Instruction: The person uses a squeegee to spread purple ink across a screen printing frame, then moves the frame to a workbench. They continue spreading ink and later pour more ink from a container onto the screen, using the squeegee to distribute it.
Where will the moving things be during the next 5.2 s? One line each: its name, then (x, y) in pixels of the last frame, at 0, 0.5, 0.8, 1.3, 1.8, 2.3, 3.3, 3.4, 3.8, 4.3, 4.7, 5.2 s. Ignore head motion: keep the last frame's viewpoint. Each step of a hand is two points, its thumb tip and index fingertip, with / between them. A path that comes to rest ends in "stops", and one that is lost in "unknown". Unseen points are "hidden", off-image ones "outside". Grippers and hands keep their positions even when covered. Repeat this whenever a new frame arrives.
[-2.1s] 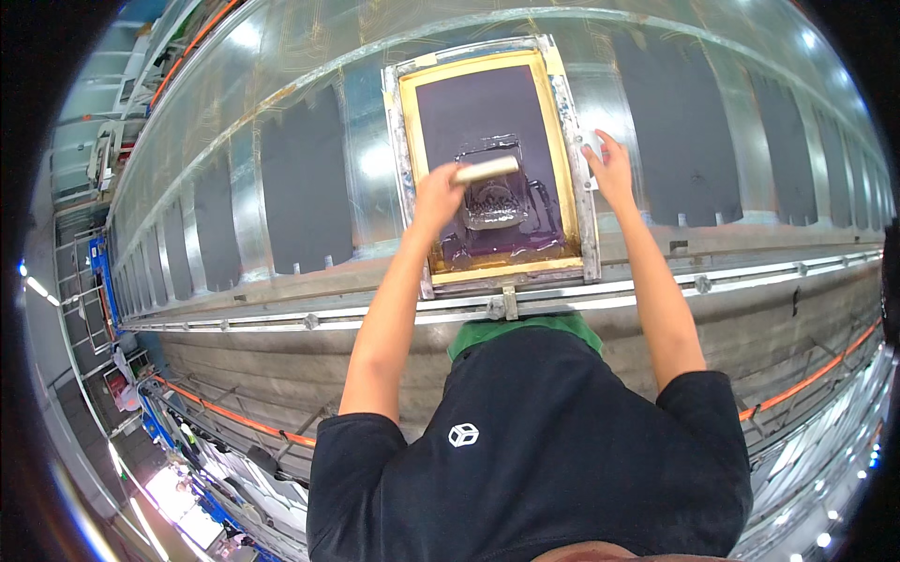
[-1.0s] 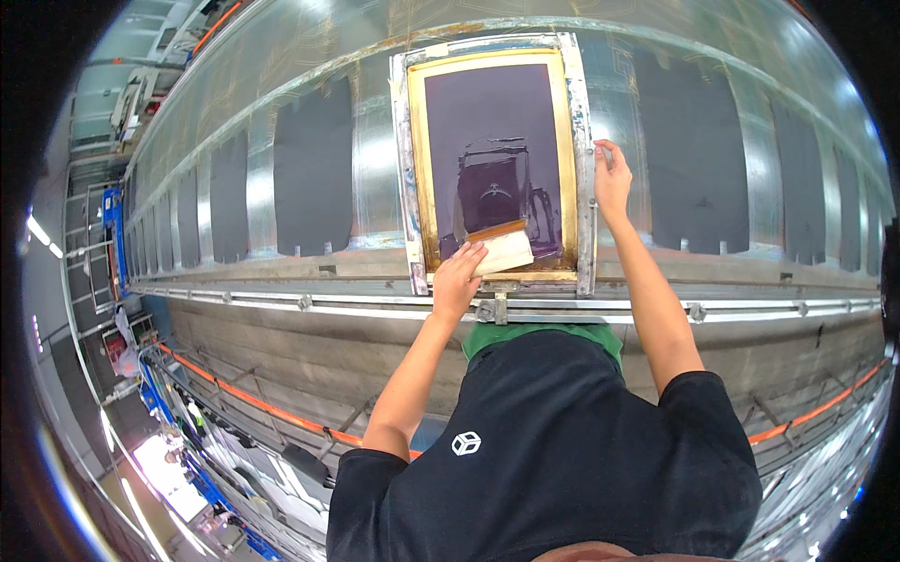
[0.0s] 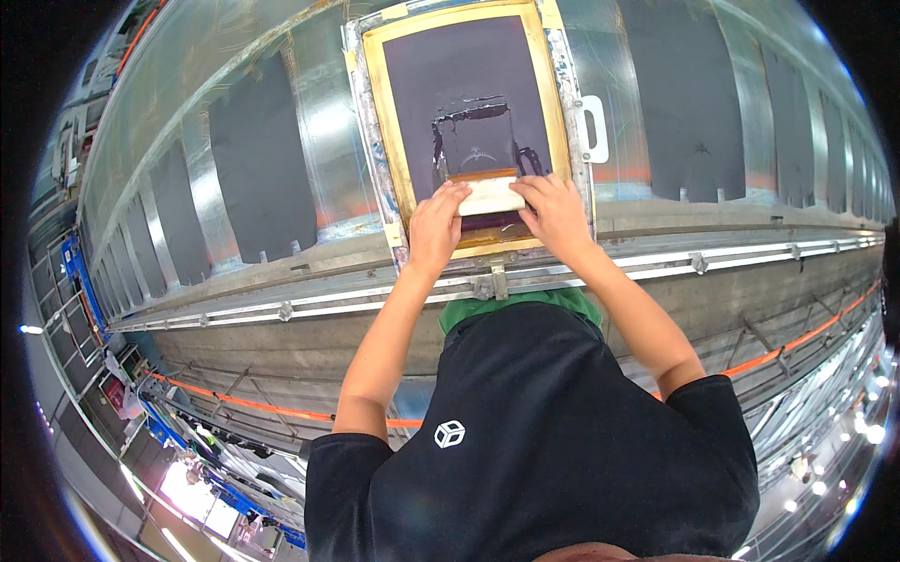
wooden-handled squeegee: (488, 192) (485, 189) (477, 125) (483, 180) (483, 199) (327, 243) (268, 185) (277, 206) (268, 192) (277, 217) (288, 233) (270, 190)
screen printing frame: (467, 124) (467, 124) (467, 124) (467, 124) (464, 118) (299, 169) (276, 182) (276, 182) (276, 182) (276, 182) (276, 182) (294, 169)
left hand: (450, 207)/(466, 186) (446, 206)/(463, 184) (442, 145)/(453, 125) (445, 192)/(459, 171) (451, 228)/(465, 204) (320, 271)/(312, 247) (256, 204)/(257, 186) (265, 225)/(266, 207) (257, 210)/(255, 194) (263, 231)/(263, 214) (272, 248)/(274, 232) (260, 214)/(256, 196)
right hand: (524, 205)/(514, 181) (522, 202)/(511, 177) (516, 139)/(505, 115) (546, 178)/(550, 151) (586, 77)/(583, 70) (388, 116)/(390, 112) (290, 192)/(279, 173) (301, 214)/(289, 197) (294, 196)/(280, 181) (301, 221)/(286, 205) (312, 242)/(299, 226) (348, 133)/(353, 122)

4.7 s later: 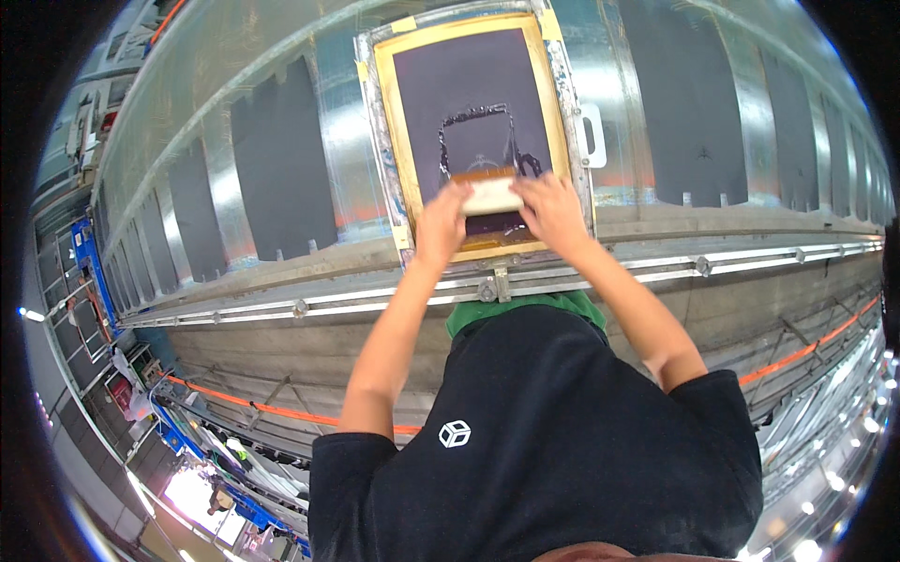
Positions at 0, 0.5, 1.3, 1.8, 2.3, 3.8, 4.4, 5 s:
wooden-handled squeegee: (489, 192) (465, 137) (324, 247) (312, 229) (309, 229) (325, 235) (284, 252) (236, 280)
screen printing frame: (472, 131) (473, 126) (310, 173) (303, 180) (295, 180) (295, 180) (270, 182) (225, 219)
left hand: (452, 210)/(468, 188) (440, 165)/(443, 139) (315, 273)/(311, 252) (300, 250)/(299, 234) (294, 241)/(295, 226) (313, 246)/(315, 232) (279, 270)/(276, 253) (234, 297)/(228, 283)
right hand: (525, 206)/(514, 185) (578, 100)/(578, 92) (377, 134)/(381, 128) (354, 155)/(357, 138) (330, 237)/(318, 219) (389, 150)/(396, 131) (319, 137)/(326, 129) (250, 191)/(255, 185)

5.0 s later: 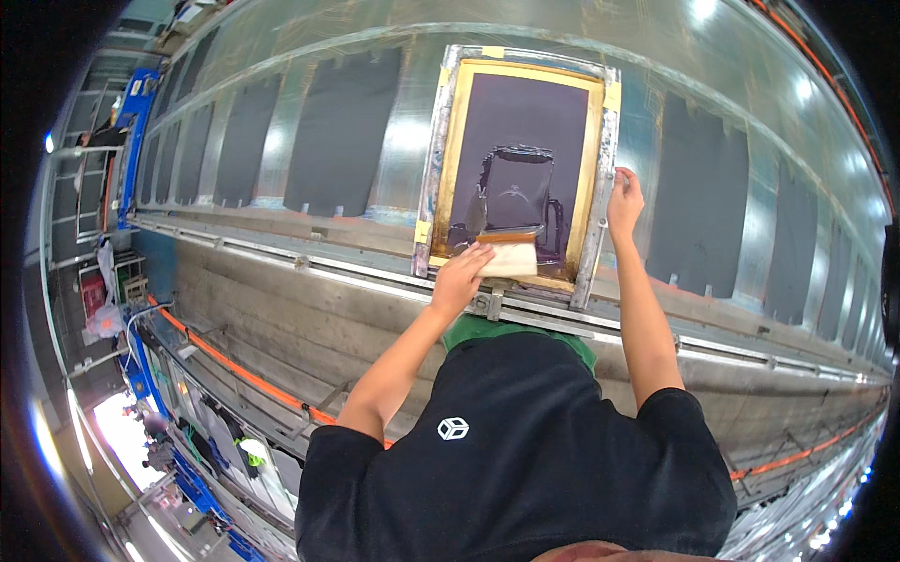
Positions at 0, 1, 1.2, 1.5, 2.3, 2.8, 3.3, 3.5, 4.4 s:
wooden-handled squeegee: (506, 257) (516, 224) (525, 169) (515, 231) (514, 188) (504, 242) (359, 227) (344, 217) (349, 154)
screen printing frame: (520, 169) (520, 167) (520, 167) (520, 167) (520, 167) (517, 166) (358, 150) (347, 144) (341, 152)
left hand: (477, 277)/(491, 254) (480, 229)/(499, 213) (490, 180)/(506, 165) (479, 235)/(497, 220) (485, 194)/(499, 178) (470, 259)/(488, 238) (340, 247)/(346, 225) (325, 238)/(331, 217) (331, 164)/(339, 149)
right hand: (618, 172)/(617, 169) (542, 243)/(539, 219) (550, 191)/(547, 170) (540, 250)/(537, 227) (602, 200)/(613, 186) (619, 161)/(619, 156) (447, 143)/(451, 141) (427, 143)/(431, 141) (362, 168)/(363, 148)

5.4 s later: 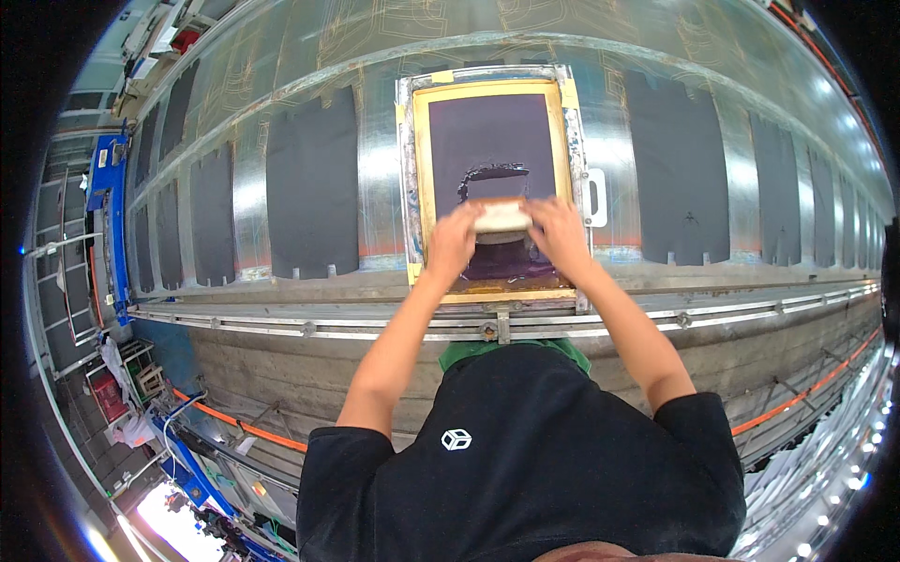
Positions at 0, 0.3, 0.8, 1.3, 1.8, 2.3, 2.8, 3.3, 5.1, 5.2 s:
wooden-handled squeegee: (501, 216) (504, 220) (487, 183) (429, 265) (329, 278) (317, 219) (319, 254) (319, 265) (251, 288) (239, 289)
screen printing frame: (494, 183) (494, 183) (493, 181) (423, 179) (335, 200) (323, 209) (323, 209) (323, 209) (236, 229) (224, 233)
left hand: (469, 227)/(481, 210) (474, 229)/(486, 215) (463, 199)/(472, 182) (408, 291)/(414, 269) (315, 299)/(316, 281) (299, 232)/(303, 218) (300, 262)/(307, 247) (300, 272)/(306, 258) (244, 309)/(240, 289) (233, 310)/(229, 290)
right hand: (533, 227)/(525, 206) (534, 234)/(526, 214) (588, 166)/(591, 158) (521, 153)/(523, 149) (399, 179)/(402, 173) (331, 218)/(330, 191) (341, 261)/(331, 243) (341, 276)/(331, 256) (275, 201)/(282, 195) (258, 211)/(264, 206)

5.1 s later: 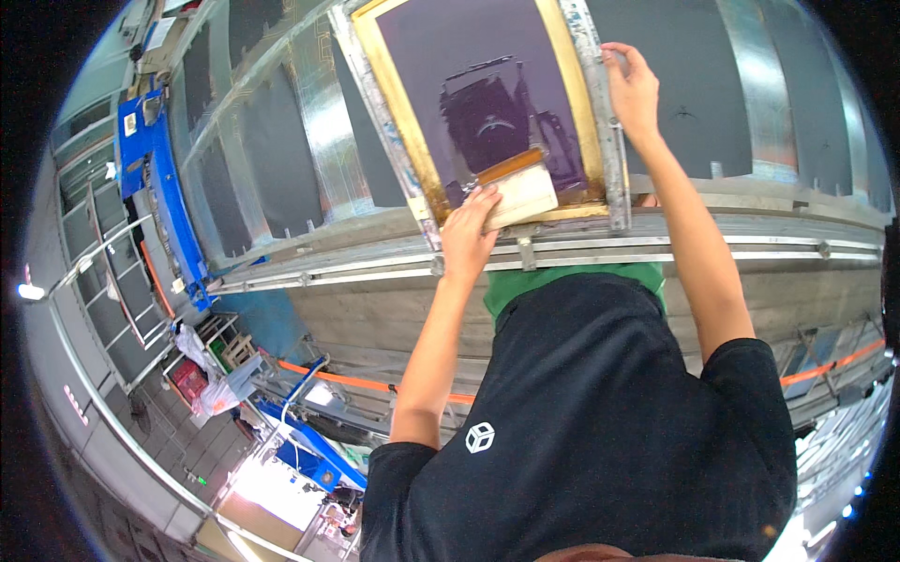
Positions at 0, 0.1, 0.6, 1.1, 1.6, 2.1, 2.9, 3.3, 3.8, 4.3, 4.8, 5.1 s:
wooden-handled squeegee: (517, 192) (478, 199) (463, 226) (434, 111) (433, 109) (432, 114) (426, 110) (450, 202) (337, 225) (316, 248) (283, 171) (308, 220)
screen printing frame: (481, 96) (443, 106) (436, 114) (429, 113) (429, 113) (429, 113) (444, 104) (453, 104) (326, 143) (306, 161) (299, 163) (299, 163)
left hand: (494, 230)/(498, 196) (460, 234)/(460, 201) (434, 247)/(441, 221) (406, 133)/(412, 110) (405, 136)/(412, 113) (407, 139)/(412, 116) (406, 130)/(407, 111) (428, 224)/(434, 201) (329, 247)/(325, 226) (303, 262)/(303, 245) (279, 182)/(278, 167) (295, 230)/(296, 215)
right hand: (609, 54)/(609, 50) (561, 65)/(564, 60) (542, 72)/(546, 64) (467, 123)/(456, 100) (471, 121)/(454, 101) (471, 124)/(455, 103) (550, 67)/(555, 56) (555, 52)/(557, 47) (380, 106)/(382, 98) (342, 126)/(346, 120) (297, 176)/(289, 156) (324, 224)/(312, 208)

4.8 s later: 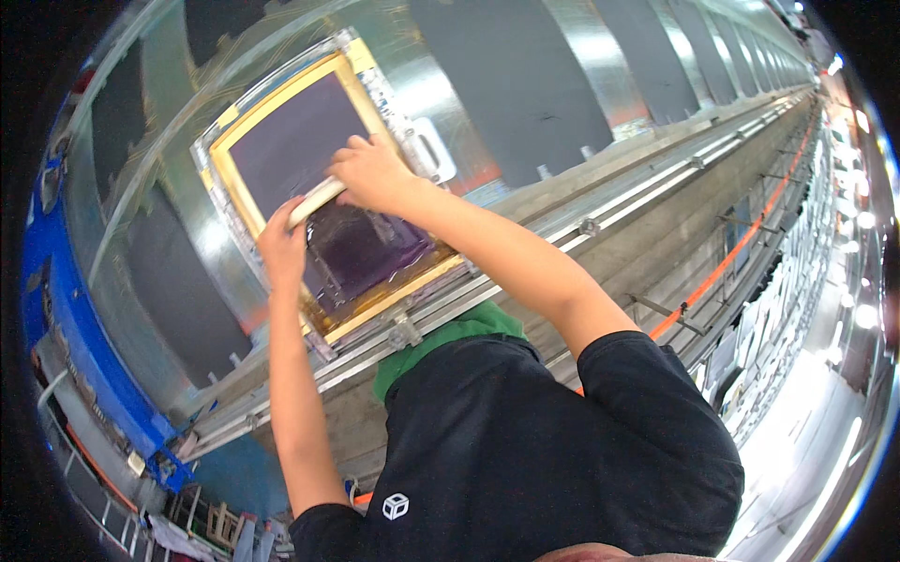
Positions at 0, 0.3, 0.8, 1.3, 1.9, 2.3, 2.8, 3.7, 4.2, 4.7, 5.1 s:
wooden-handled squeegee: (316, 201) (369, 264) (357, 247) (330, 194) (360, 283) (335, 298) (329, 301) (382, 284) (339, 247) (245, 341) (225, 342)
screen printing frame: (326, 192) (326, 192) (326, 192) (326, 192) (326, 192) (326, 192) (326, 192) (329, 192) (320, 195) (223, 273) (205, 293)
left hand: (302, 225)/(301, 201) (340, 291)/(346, 263) (332, 276)/(338, 248) (305, 221)/(309, 198) (336, 315)/(341, 276) (324, 315)/(318, 286) (317, 314)/(313, 287) (365, 313)/(365, 283) (332, 281)/(320, 255) (256, 362)/(237, 352) (230, 362)/(216, 348)
right hand: (350, 199)/(333, 171) (401, 258)/(378, 241) (395, 244)/(375, 226) (366, 193)/(351, 176) (572, 193)/(575, 182) (580, 197)/(583, 196) (577, 204)/(589, 209) (423, 115)/(418, 107) (415, 100)/(410, 96) (271, 200)/(268, 191) (250, 234)/(248, 226)

